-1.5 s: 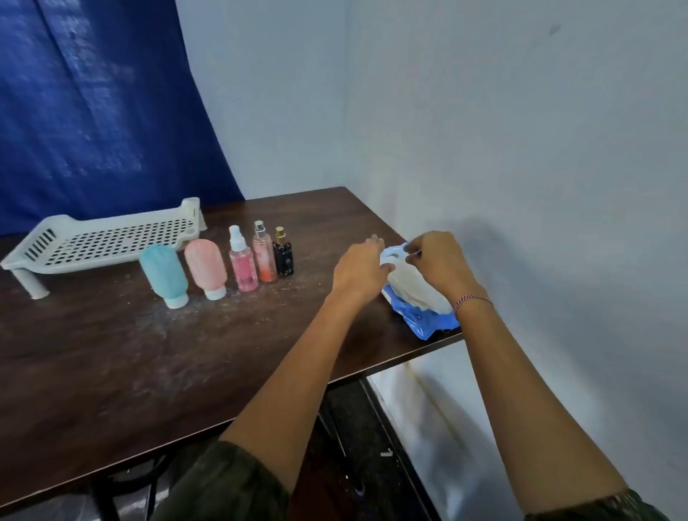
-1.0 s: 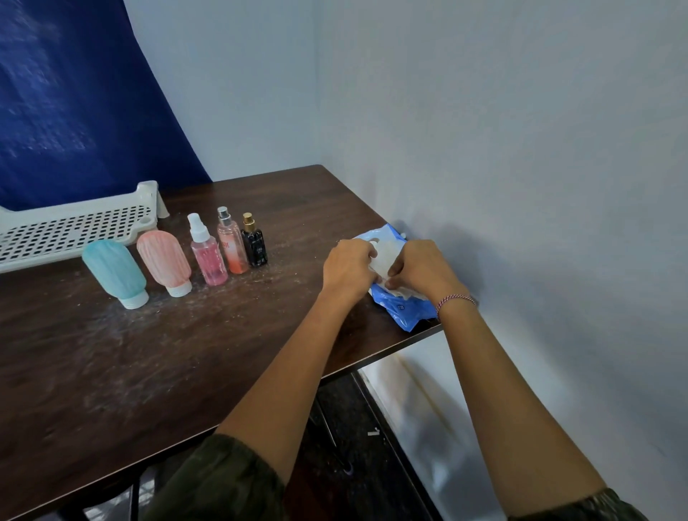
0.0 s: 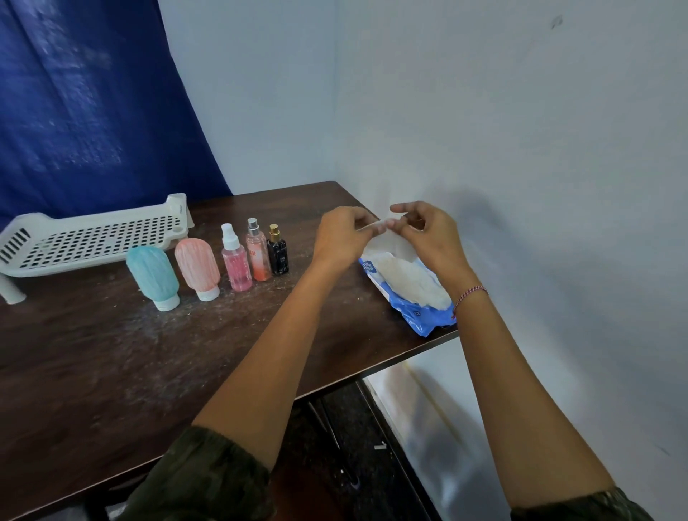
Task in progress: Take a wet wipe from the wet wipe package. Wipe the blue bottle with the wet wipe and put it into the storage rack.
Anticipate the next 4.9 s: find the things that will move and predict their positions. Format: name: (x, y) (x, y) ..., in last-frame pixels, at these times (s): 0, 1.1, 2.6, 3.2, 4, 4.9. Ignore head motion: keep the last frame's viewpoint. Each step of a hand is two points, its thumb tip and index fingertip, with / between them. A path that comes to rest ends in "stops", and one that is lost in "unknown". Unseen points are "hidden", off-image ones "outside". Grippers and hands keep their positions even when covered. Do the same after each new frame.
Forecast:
white wet wipe: (385, 234) (187, 300) (126, 237) (127, 251) (117, 255) (122, 260)
blue squeeze bottle with white cap: (154, 276) (154, 276) (128, 284) (132, 287) (130, 288) (127, 290)
left hand: (379, 224)/(373, 229) (163, 284)/(166, 277) (116, 269)/(109, 255) (120, 271)/(109, 258) (115, 270)/(111, 260) (122, 272)/(115, 252)
right hand: (384, 222)/(386, 211) (186, 295)/(194, 269) (122, 248)/(127, 230) (147, 253)/(130, 239) (135, 261)/(119, 245) (131, 267)/(124, 251)

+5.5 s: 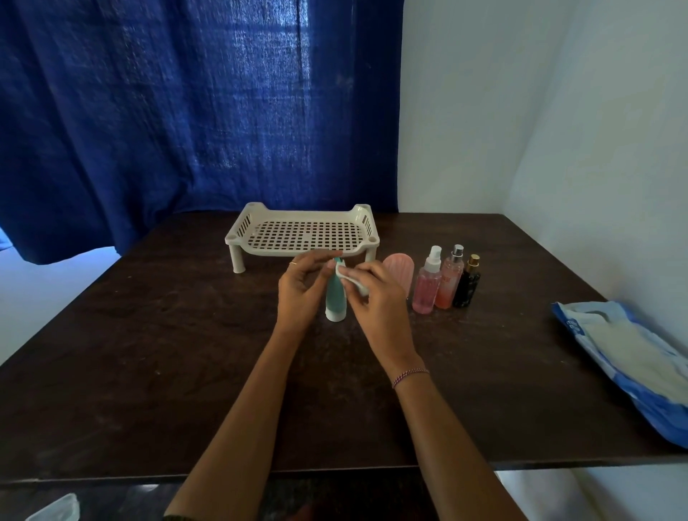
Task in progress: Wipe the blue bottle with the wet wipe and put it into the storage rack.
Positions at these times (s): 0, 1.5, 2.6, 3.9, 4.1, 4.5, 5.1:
white wet wipe: (346, 274) (341, 287) (336, 305) (328, 289) (330, 289) (335, 284) (340, 281)
left hand: (332, 265)/(338, 253) (339, 269)/(327, 248) (315, 262)/(319, 244) (320, 265)/(327, 252) (322, 267)/(330, 254) (326, 268)/(336, 260) (332, 269)/(343, 260)
right hand: (344, 282)/(344, 262) (338, 300)/(336, 287) (336, 312)/(333, 305) (329, 301)/(327, 288) (333, 297)/(333, 284) (339, 294)/(337, 271) (345, 289)/(342, 273)

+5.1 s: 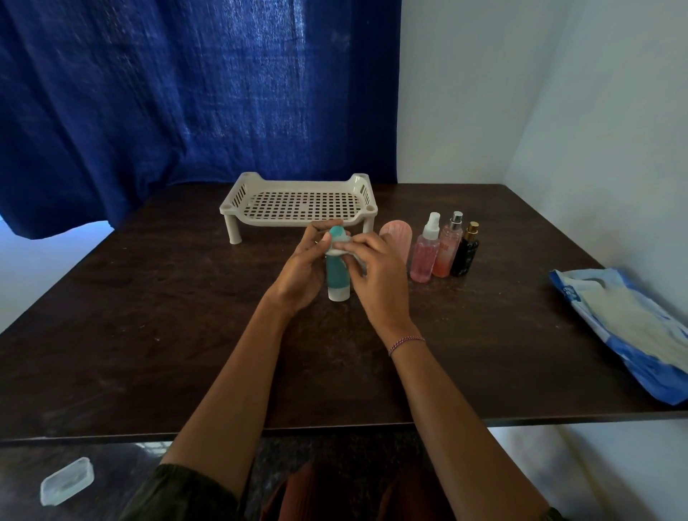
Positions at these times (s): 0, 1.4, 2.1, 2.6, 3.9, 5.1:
white wet wipe: (338, 248) (350, 234) (347, 239) (348, 241) (338, 253) (330, 267)
blue squeeze bottle with white cap: (338, 264) (338, 265) (337, 265) (336, 264) (325, 260) (323, 259)
left hand: (330, 236)/(340, 226) (331, 239)/(347, 230) (328, 240)/(342, 230) (331, 237)/(339, 227) (315, 231)/(319, 223) (311, 230)/(310, 221)
right hand: (342, 256)/(339, 240) (353, 242)/(353, 225) (354, 248)/(349, 248) (359, 251)/(354, 252) (347, 268)/(341, 265) (333, 271)/(335, 259)

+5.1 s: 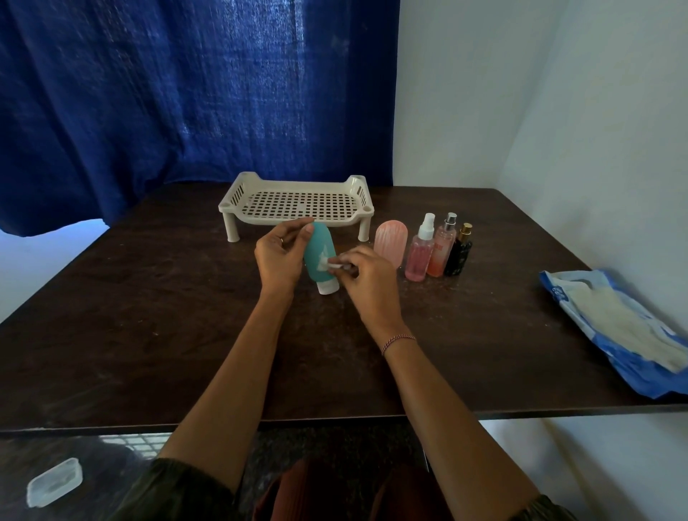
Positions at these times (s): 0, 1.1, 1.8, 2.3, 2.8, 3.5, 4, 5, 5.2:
white wet wipe: (328, 264) (329, 269) (327, 254) (329, 272) (338, 242) (326, 257) (326, 258) (319, 261) (331, 260)
blue squeeze bottle with white cap: (320, 257) (323, 254) (331, 255) (323, 252) (327, 262) (321, 256) (321, 254) (309, 239) (312, 240)
left hand: (310, 227)/(308, 219) (308, 226)/(313, 218) (318, 230)/(330, 222) (305, 228)/(318, 220) (318, 232)/(331, 231) (308, 231)/(319, 223) (328, 236)/(315, 228) (293, 224)/(305, 219) (296, 224)/(307, 217)
right hand: (331, 268)/(333, 257) (331, 273)/(333, 261) (335, 263)/(329, 250) (344, 273)/(330, 266) (353, 248)/(346, 236) (338, 266)/(328, 253) (335, 267)/(326, 254) (327, 267)/(323, 256) (336, 263)/(332, 248)

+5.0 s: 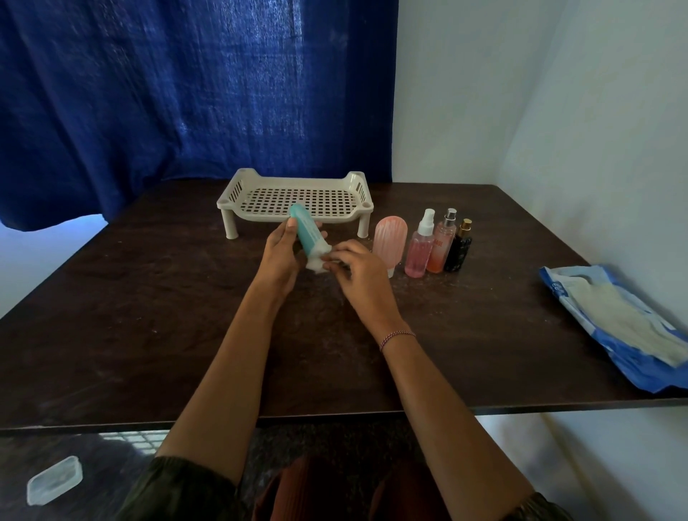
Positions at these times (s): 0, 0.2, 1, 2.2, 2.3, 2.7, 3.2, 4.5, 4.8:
white wet wipe: (319, 257) (331, 256) (327, 258) (324, 251) (327, 251) (327, 241) (331, 240) (342, 233) (331, 232)
blue squeeze bottle with white cap: (308, 235) (311, 237) (317, 235) (324, 242) (326, 242) (332, 249) (333, 253) (339, 264) (335, 265)
left hand: (293, 220)/(304, 215) (295, 220)/(306, 213) (299, 222)/(311, 214) (309, 225)/(330, 220) (310, 226)/(329, 220) (319, 229)/(340, 226) (323, 232)/(342, 228) (333, 239)/(353, 238) (331, 240)/(351, 238)
right hand: (327, 263)/(323, 252) (336, 259)/(331, 245) (337, 258)/(331, 246) (333, 259)/(330, 245) (335, 258)/(333, 244) (337, 254)/(334, 234) (340, 255)/(337, 235) (355, 246)/(350, 224) (344, 247)/(339, 224)

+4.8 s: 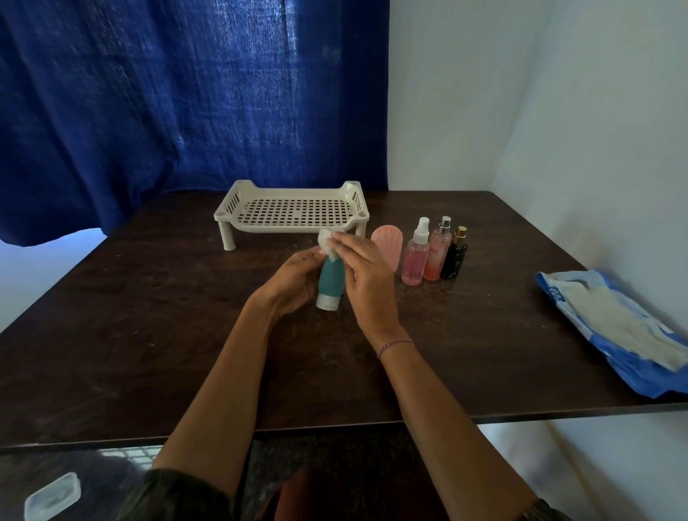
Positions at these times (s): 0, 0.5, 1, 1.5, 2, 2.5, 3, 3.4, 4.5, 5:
white wet wipe: (327, 242) (331, 242) (335, 238) (340, 239) (323, 251) (314, 265) (334, 245) (311, 262) (303, 271) (306, 275)
blue squeeze bottle with white cap: (331, 274) (327, 277) (322, 268) (326, 264) (314, 257) (307, 255) (320, 271) (306, 262) (290, 254) (287, 251)
left hand: (327, 250)/(347, 247) (328, 249)/(347, 252) (319, 239)/(343, 248) (319, 231)/(342, 239) (298, 225)/(327, 235) (291, 226)/(320, 233) (314, 236)/(334, 248) (292, 231)/(315, 238) (281, 237)/(277, 233) (279, 232)/(272, 227)
right hand: (340, 256)/(335, 234) (343, 255)/(338, 232) (347, 251)/(343, 230) (344, 253)/(343, 232) (327, 261)/(325, 243) (321, 270)/(315, 258) (341, 255)/(340, 239) (321, 266)/(314, 251) (314, 274)/(306, 264) (319, 273)/(310, 268)

